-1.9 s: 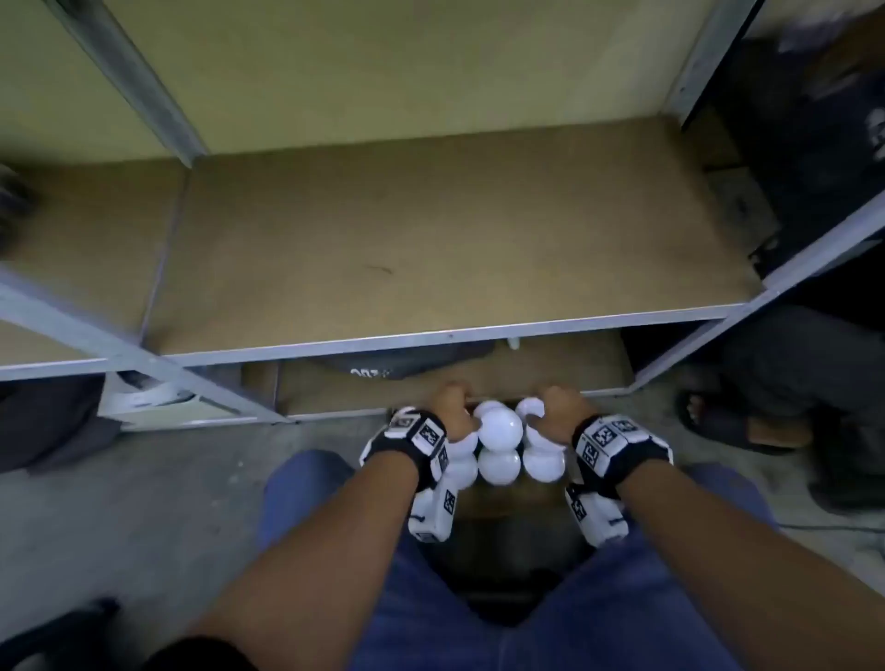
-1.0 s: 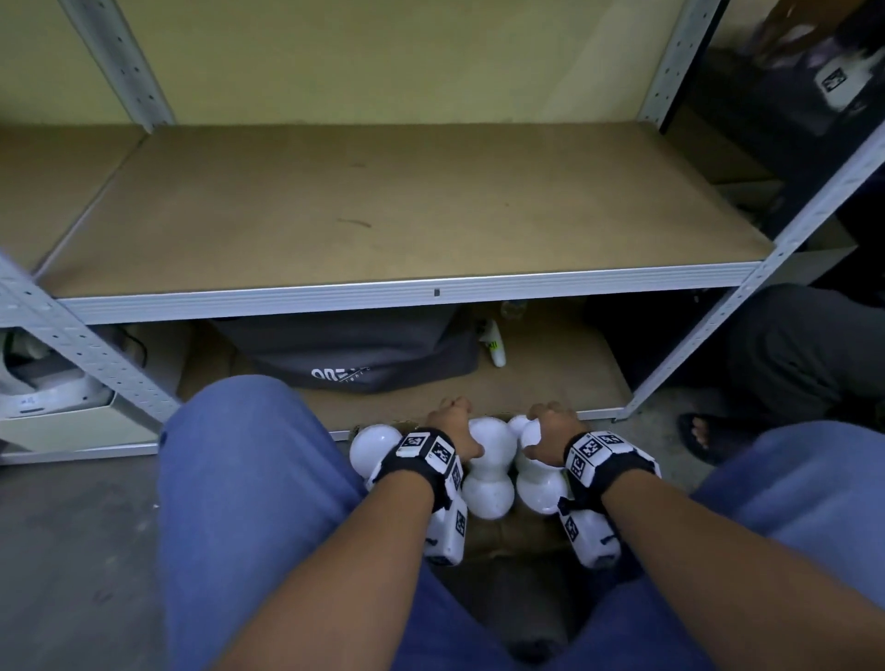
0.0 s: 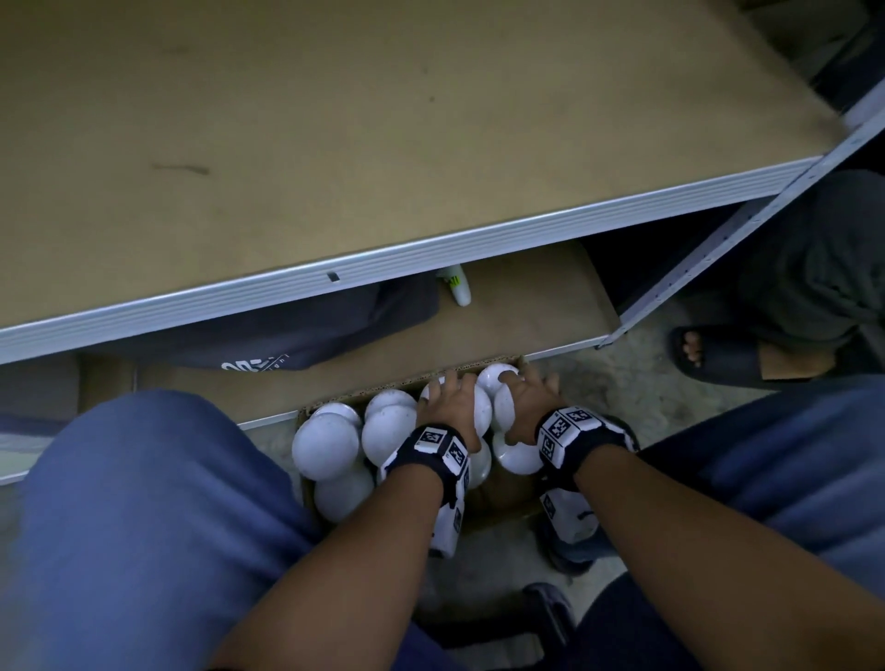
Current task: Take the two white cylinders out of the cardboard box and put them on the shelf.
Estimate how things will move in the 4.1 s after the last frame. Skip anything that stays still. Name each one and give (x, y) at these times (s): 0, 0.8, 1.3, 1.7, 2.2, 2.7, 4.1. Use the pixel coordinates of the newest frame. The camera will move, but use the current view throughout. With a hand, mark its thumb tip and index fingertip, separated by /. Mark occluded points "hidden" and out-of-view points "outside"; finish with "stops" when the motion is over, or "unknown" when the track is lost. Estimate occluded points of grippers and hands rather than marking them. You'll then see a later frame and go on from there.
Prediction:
white cylinder: (472, 411) (460, 373) (396, 209) (378, 146) (378, 141) (375, 133) outside
white cylinder: (512, 407) (551, 355) (548, 178) (503, 132) (485, 131) (487, 121) outside
left hand: (476, 445)/(471, 381) (491, 425)/(472, 301) (447, 240)/(407, 45) (421, 149)/(384, 10) (413, 146)/(378, 30) (387, 102)/(378, 60) outside
right hand: (509, 440)/(505, 377) (531, 408)/(529, 287) (518, 209)/(519, 33) (466, 131)/(470, 18) (448, 123)/(452, 32) (485, 99)/(478, 63) outside

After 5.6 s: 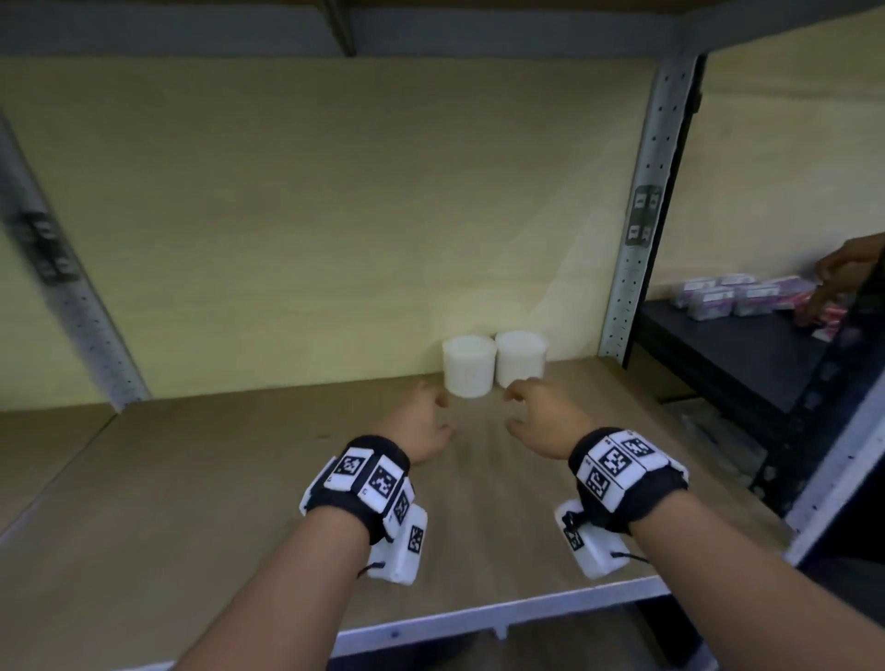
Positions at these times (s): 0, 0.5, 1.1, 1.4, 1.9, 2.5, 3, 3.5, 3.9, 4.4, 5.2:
white cylinder: outside outside outside outside outside outside outside (341, 543) (348, 549) (357, 540) (369, 417)
white cylinder: outside outside outside outside outside outside outside (424, 533) (427, 534) (428, 535) (416, 414)
left hand: (451, 423)/(447, 400) (376, 608)/(372, 552) outside outside outside outside outside/(315, 578) (373, 553)/(344, 481) (364, 564)/(346, 489) (335, 552)/(356, 524) (352, 415)/(366, 403)
right hand: (508, 420)/(504, 394) (440, 596)/(433, 545) outside outside outside outside outside/(382, 593) (392, 582)/(409, 478) (413, 577)/(424, 501) (424, 567)/(421, 513) (420, 423)/(413, 395)

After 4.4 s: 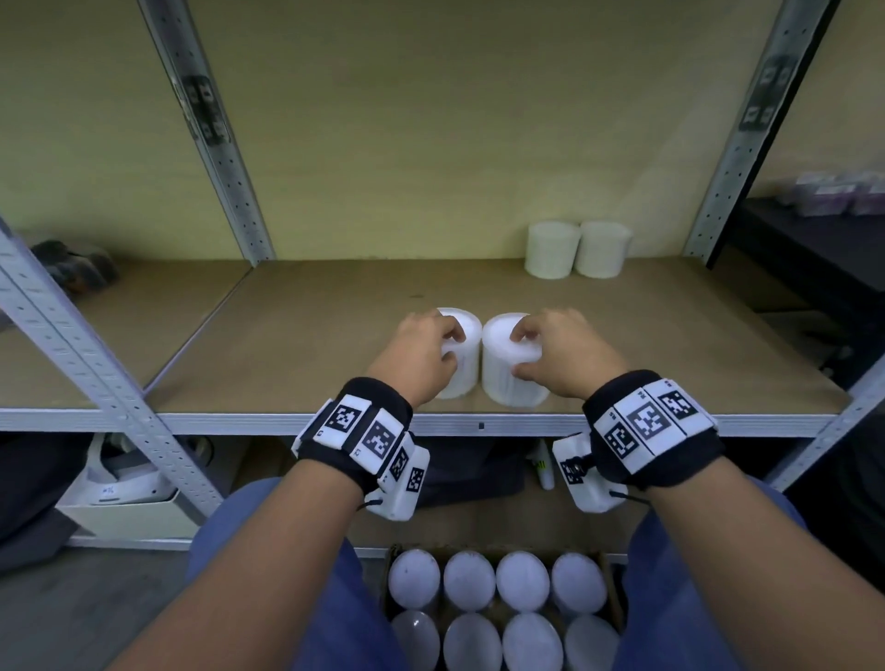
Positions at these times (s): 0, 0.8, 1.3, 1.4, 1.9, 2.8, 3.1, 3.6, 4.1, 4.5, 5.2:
white cylinder: (458, 353) (459, 278) (462, 254) (463, 252) (462, 251) (454, 248) stops
white cylinder: (513, 360) (501, 282) (498, 257) (498, 254) stops
white cylinder: (532, 643) (532, 643) (532, 643) (532, 643) (532, 643) (532, 643) (532, 643) (532, 643) (547, 652) (553, 634) (547, 531)
white cylinder: (592, 645) (592, 645) (592, 645) (592, 645) (592, 645) (592, 645) (592, 645) (592, 645) (586, 649) (589, 631) (615, 519)
left hand: (448, 346)/(462, 333) (451, 269)/(461, 262) (454, 243)/(463, 239) (456, 240)/(465, 236) (469, 243)/(467, 220) (552, 406)/(548, 372) (572, 500)/(569, 479) (560, 602)/(554, 584) outside/(556, 617) outside/(559, 606) (566, 550)/(559, 474)
right hand: (515, 367)/(513, 334) (508, 282)/(503, 260) (510, 252)/(500, 237) (510, 250)/(500, 235) (503, 258)/(510, 215) (581, 422)/(582, 404) (604, 506)/(604, 494) (593, 609)/(599, 579) outside/(577, 639) (578, 664)/(577, 599) (604, 550)/(582, 463)

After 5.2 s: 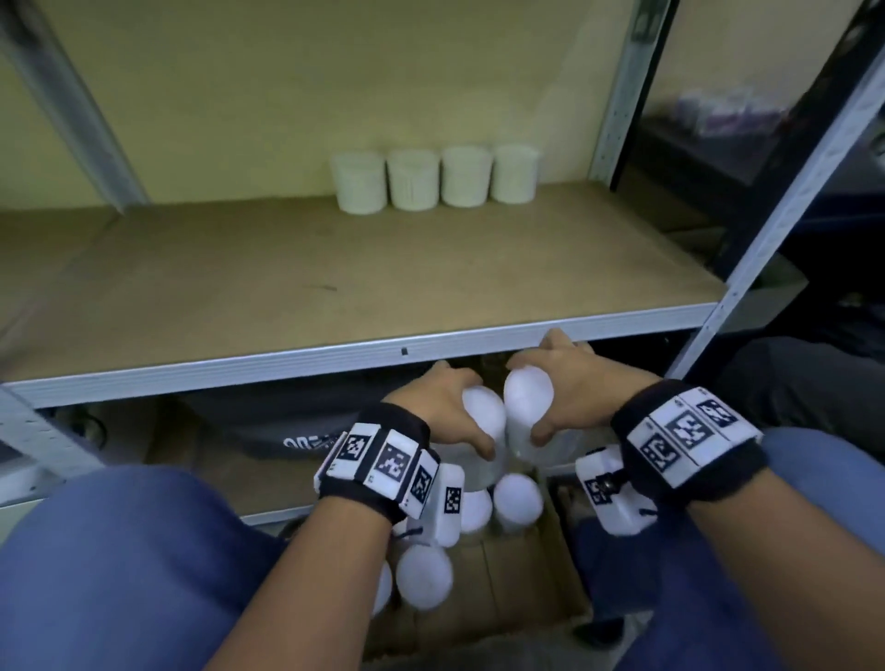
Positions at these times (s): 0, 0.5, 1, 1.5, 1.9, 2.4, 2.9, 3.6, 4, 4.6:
white cylinder: (474, 434) (363, 286) (339, 285) (348, 284) (322, 266) (276, 227) (258, 197) (260, 178) (256, 185) (256, 185)
white cylinder: (536, 412) (442, 276) (411, 280) (410, 278) (385, 260) (332, 223) (305, 195) (300, 181) (311, 184) (311, 184)
left hand: (495, 452)/(485, 388) (396, 293)/(378, 235) (371, 287)/(351, 247) (345, 278)/(351, 258) (316, 260)/(325, 240) (270, 222)/(278, 208) (251, 192)/(257, 183) (253, 173)/(260, 166) (262, 170)/(258, 151) (329, 270)/(323, 245)
right hand: (529, 445)/(505, 372) (426, 293)/(423, 232) (389, 291)/(392, 241) (422, 275)/(412, 261) (397, 256)/(387, 245) (339, 218)/(331, 211) (309, 186)/(304, 184) (307, 172)/(302, 169) (318, 183)/(315, 164) (368, 262)/(365, 241)

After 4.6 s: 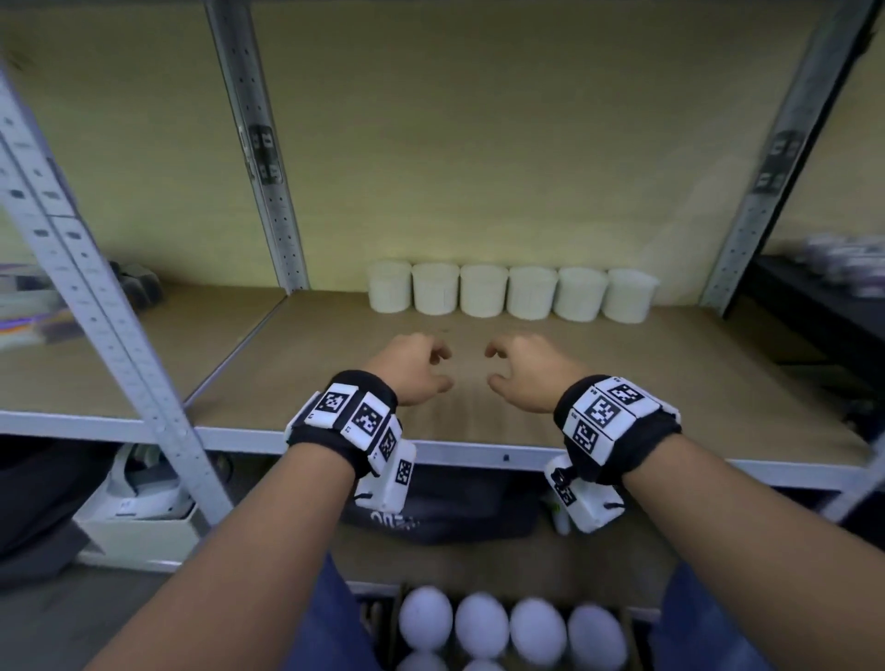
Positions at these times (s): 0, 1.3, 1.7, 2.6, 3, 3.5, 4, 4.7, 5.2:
white cylinder: (422, 663) hidden outside (468, 600) (503, 543) (532, 400) (538, 390) (546, 384) (595, 346)
white cylinder: (483, 665) (483, 665) (472, 665) (512, 617) (567, 552) (611, 410) (599, 394) (607, 389) (646, 353)
left hand: (456, 377)/(451, 351) outside/(451, 636) outside (473, 639)/(469, 568) (516, 562)/(513, 494) (555, 408)/(539, 347) (557, 401)/(538, 355) (533, 390)/(545, 370) (588, 350)/(594, 332)
right hand: (489, 374)/(486, 352) outside/(470, 650) outside/(474, 649) (504, 636)/(501, 579) (544, 573)/(535, 495) (582, 419)/(583, 358) (571, 398)/(581, 362) (618, 398)/(600, 368) (647, 361)/(647, 342)

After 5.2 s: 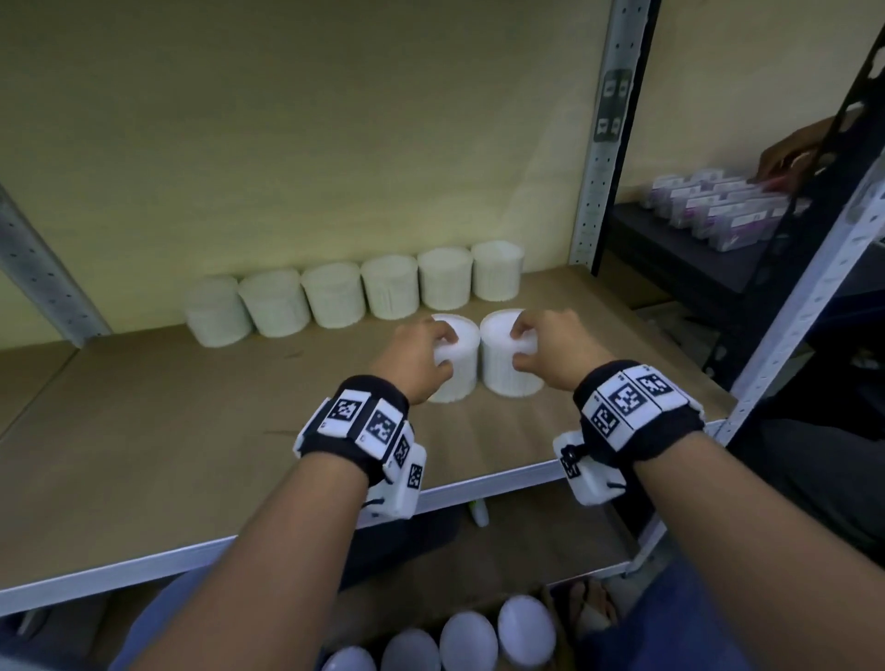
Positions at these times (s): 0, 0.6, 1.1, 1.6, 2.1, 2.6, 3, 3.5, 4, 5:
white cylinder: (454, 357) (469, 306) (471, 303) (456, 312) stops
white cylinder: (510, 351) (510, 300) (510, 297) (516, 303) stops
white cylinder: (467, 642) (467, 642) (467, 642) (467, 642) (467, 642) (467, 642) (475, 647) (480, 658) (495, 606) (443, 442)
white cylinder: (526, 629) (526, 629) (526, 629) (526, 629) (526, 629) (526, 629) (517, 628) (521, 634) (543, 620) (526, 433)
left hand: (448, 361)/(454, 336) (465, 304)/(467, 286) (473, 309)/(465, 282) (507, 429)/(502, 397) (501, 594)/(495, 564) (487, 651)/(484, 618) outside/(490, 619) outside/(488, 623) (504, 650)/(492, 566) (471, 473)/(446, 382)
right hand: (514, 359)/(513, 334) (514, 299)/(515, 283) (516, 307)/(519, 272) (551, 426)/(544, 402) (549, 590)/(545, 571) (527, 642)/(524, 611) (515, 649)/(504, 602) (526, 666)/(512, 607) (533, 666)/(523, 590) (509, 456)/(505, 400)

